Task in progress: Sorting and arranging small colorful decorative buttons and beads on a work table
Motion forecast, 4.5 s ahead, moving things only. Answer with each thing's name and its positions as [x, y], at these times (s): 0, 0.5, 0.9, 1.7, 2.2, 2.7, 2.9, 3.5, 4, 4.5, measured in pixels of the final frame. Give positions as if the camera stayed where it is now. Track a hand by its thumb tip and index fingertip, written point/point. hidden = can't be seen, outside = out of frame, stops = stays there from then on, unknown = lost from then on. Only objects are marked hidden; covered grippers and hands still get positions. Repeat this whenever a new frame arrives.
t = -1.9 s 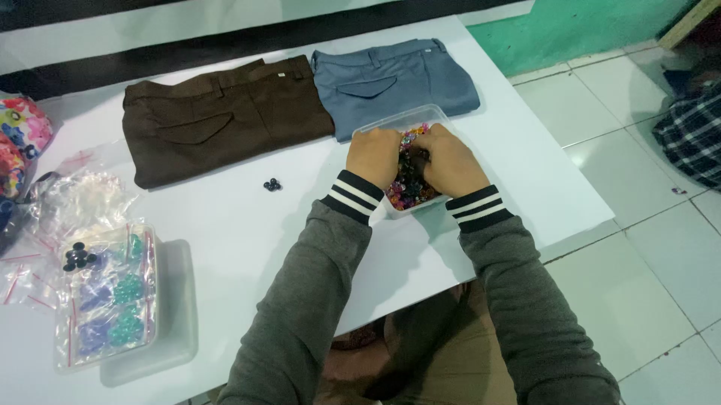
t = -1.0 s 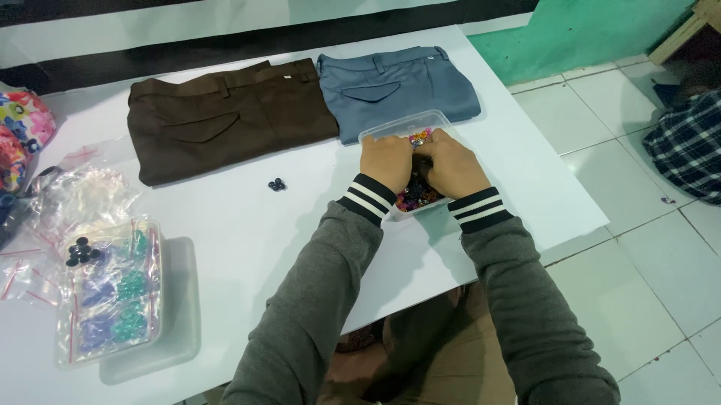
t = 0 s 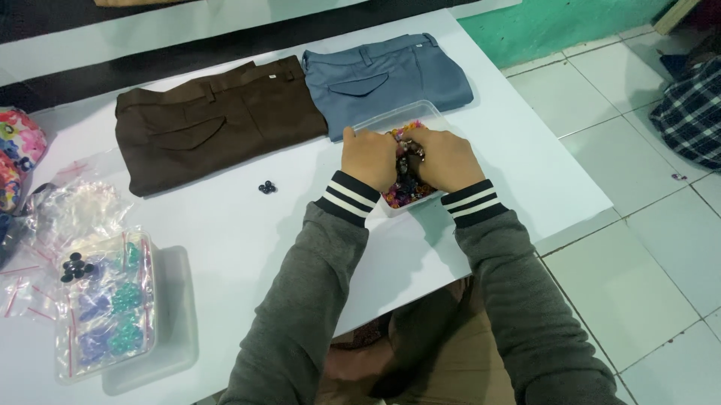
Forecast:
left hand: [381, 161]/[384, 168] [386, 149]/[389, 152] [384, 150]/[383, 152] [400, 130]/[412, 127] [398, 121]/[402, 114] [403, 167]/[401, 176] [394, 160]/[394, 166] [372, 143]/[377, 149] [376, 146]/[382, 147] [374, 146]/[382, 143]
right hand: [416, 155]/[407, 140] [419, 147]/[409, 138] [430, 134]/[418, 109] [411, 136]/[407, 130] [416, 134]/[417, 105] [438, 163]/[445, 173] [426, 171]/[434, 185] [422, 158]/[407, 146] [426, 150]/[417, 148] [418, 157]/[420, 157]

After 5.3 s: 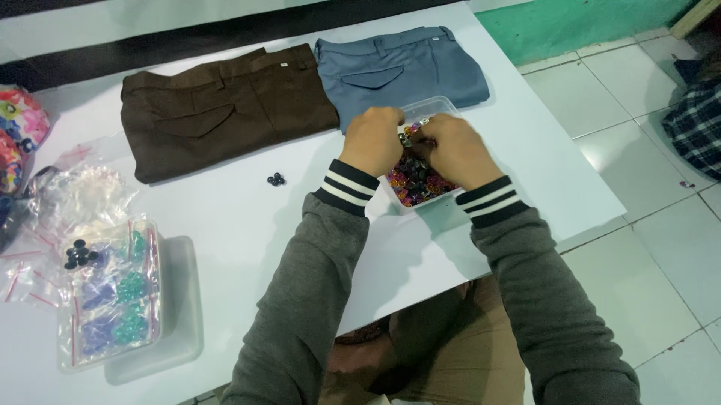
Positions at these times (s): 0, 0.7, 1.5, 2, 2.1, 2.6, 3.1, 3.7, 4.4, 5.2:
left hand: [388, 134]/[401, 123] [413, 123]/[417, 113] [398, 137]/[403, 134] [398, 148]/[399, 155] [397, 145]/[398, 154] [399, 145]/[400, 150] [397, 156]/[399, 164] [412, 132]/[423, 124] [420, 117]/[425, 102] [266, 202]/[266, 193]
right hand: [432, 144]/[419, 143] [434, 142]/[428, 109] [445, 140]/[437, 129] [435, 140]/[427, 131] [441, 138]/[433, 122] [445, 147]/[434, 143] [435, 151]/[426, 145] [426, 138]/[423, 128] [431, 131]/[430, 121] [296, 192]/[287, 186]

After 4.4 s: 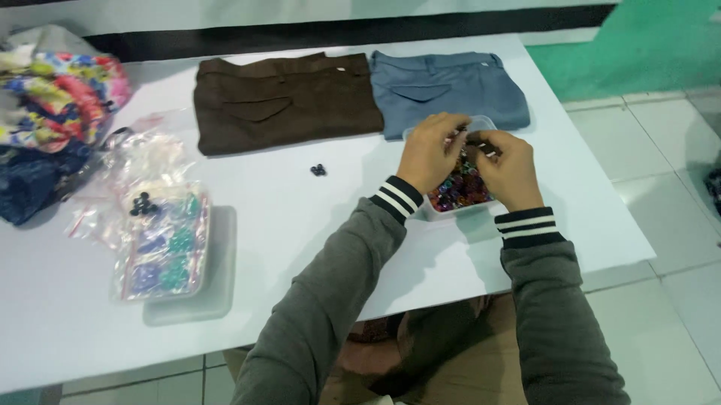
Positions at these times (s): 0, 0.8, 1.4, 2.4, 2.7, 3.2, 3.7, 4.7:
small black button: hidden [336, 180] [322, 173] [321, 181] [321, 182] [320, 182] [323, 178] [326, 176]
left hand: [463, 132]/[470, 120] [306, 189]/[309, 180] [315, 183]/[314, 171] [303, 190]/[314, 171] [308, 192]/[312, 167] [313, 190]/[313, 184] [312, 185]/[314, 184] [307, 185]/[310, 175]
right hand: [471, 148]/[471, 139] [339, 183]/[332, 175] [327, 177]/[319, 163] [340, 181]/[320, 170] [340, 182]/[323, 166] [325, 188]/[322, 179] [328, 178]/[327, 179] [337, 176]/[327, 172]

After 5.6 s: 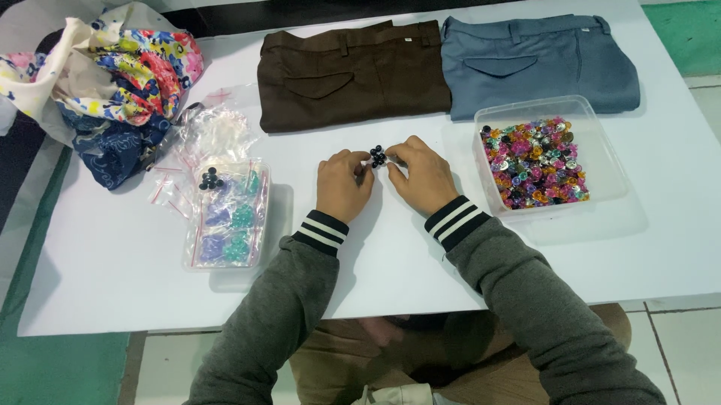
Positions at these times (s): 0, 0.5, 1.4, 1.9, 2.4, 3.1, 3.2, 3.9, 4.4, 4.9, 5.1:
left hand: [366, 169]/[369, 160] [363, 165]/[361, 142] [475, 163]/[498, 136] [488, 146]/[498, 144] [517, 157]/[512, 157] [503, 145]/[501, 154] [505, 146]/[504, 155] [505, 148]/[500, 157] [497, 122]/[508, 120] [515, 130]/[522, 129] [512, 142]/[518, 138]
right hand: [392, 164]/[388, 157] [394, 169]/[389, 136] [497, 157]/[475, 143] [558, 152]/[534, 145] [608, 146]/[590, 121] [573, 155]/[561, 145] [565, 159]/[553, 150] [554, 153]/[530, 122] [540, 159]/[524, 118] [590, 136]/[585, 91] [596, 132]/[592, 93]

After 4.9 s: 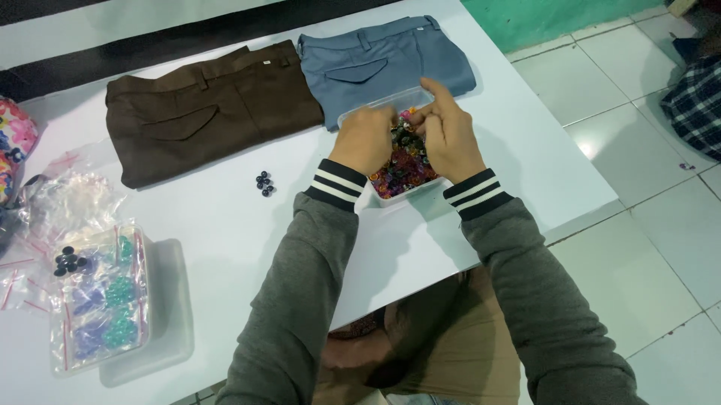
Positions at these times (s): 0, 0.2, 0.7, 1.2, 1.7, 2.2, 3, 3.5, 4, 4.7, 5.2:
left hand: [382, 126]/[389, 123] [385, 137]/[390, 132] [375, 132]/[378, 130] [378, 134]/[383, 132] [382, 134]/[385, 136] [383, 130]/[386, 135] [377, 139]/[379, 135] [387, 137]/[386, 136] [385, 126]/[383, 127] [384, 127]/[381, 127] [385, 125]/[386, 125]
right hand: [436, 118]/[421, 81] [441, 114]/[428, 81] [418, 153]/[404, 140] [428, 103]/[415, 92] [423, 144]/[405, 131] [414, 122]/[405, 115] [419, 147]/[408, 134] [429, 111]/[418, 105] [419, 147]/[413, 137] [413, 135]/[406, 128] [411, 122]/[404, 109]

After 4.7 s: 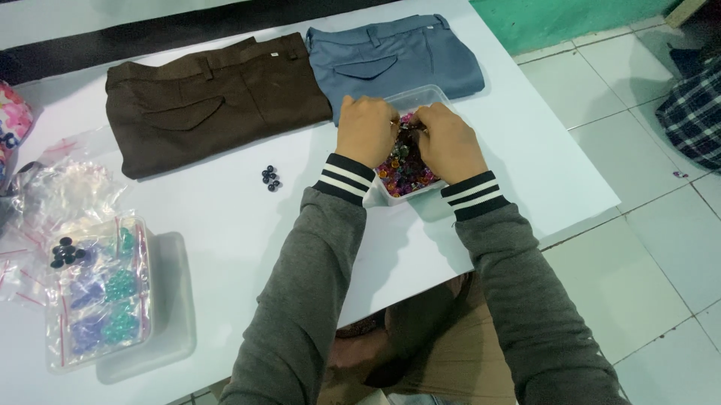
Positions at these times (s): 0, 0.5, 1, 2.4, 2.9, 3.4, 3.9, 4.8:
left hand: [393, 124]/[390, 123] [395, 122]/[396, 122] [390, 145]/[391, 146] [381, 138]/[386, 140] [363, 132]/[368, 131] [367, 125]/[376, 123] [391, 151]/[393, 153] [412, 136]/[424, 134]
right hand: [423, 133]/[415, 126] [422, 120]/[416, 107] [422, 133]/[416, 102] [431, 125]/[413, 112] [411, 134]/[397, 130] [414, 152]/[409, 146] [445, 116]/[427, 105] [475, 106]/[467, 74]

